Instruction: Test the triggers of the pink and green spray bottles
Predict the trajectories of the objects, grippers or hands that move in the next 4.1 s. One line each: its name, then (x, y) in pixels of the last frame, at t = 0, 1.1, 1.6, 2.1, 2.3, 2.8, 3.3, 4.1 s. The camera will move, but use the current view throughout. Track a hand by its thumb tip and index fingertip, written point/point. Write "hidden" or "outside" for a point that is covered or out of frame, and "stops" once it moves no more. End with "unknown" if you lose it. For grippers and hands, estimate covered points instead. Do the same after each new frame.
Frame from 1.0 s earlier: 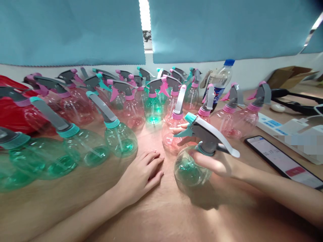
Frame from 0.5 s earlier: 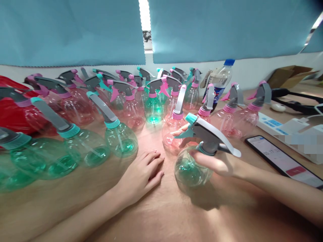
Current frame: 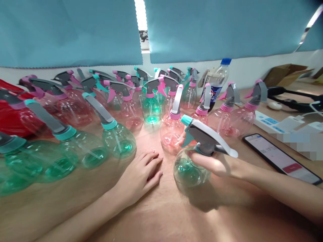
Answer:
green spray bottle with grey and teal trigger: (196, 159) hidden (189, 158) (148, 142) (147, 138) (145, 132) (145, 129) (145, 129)
left hand: (160, 172)/(163, 160) (160, 171)/(163, 162) (152, 178)/(156, 170) (140, 183)/(147, 174) stops

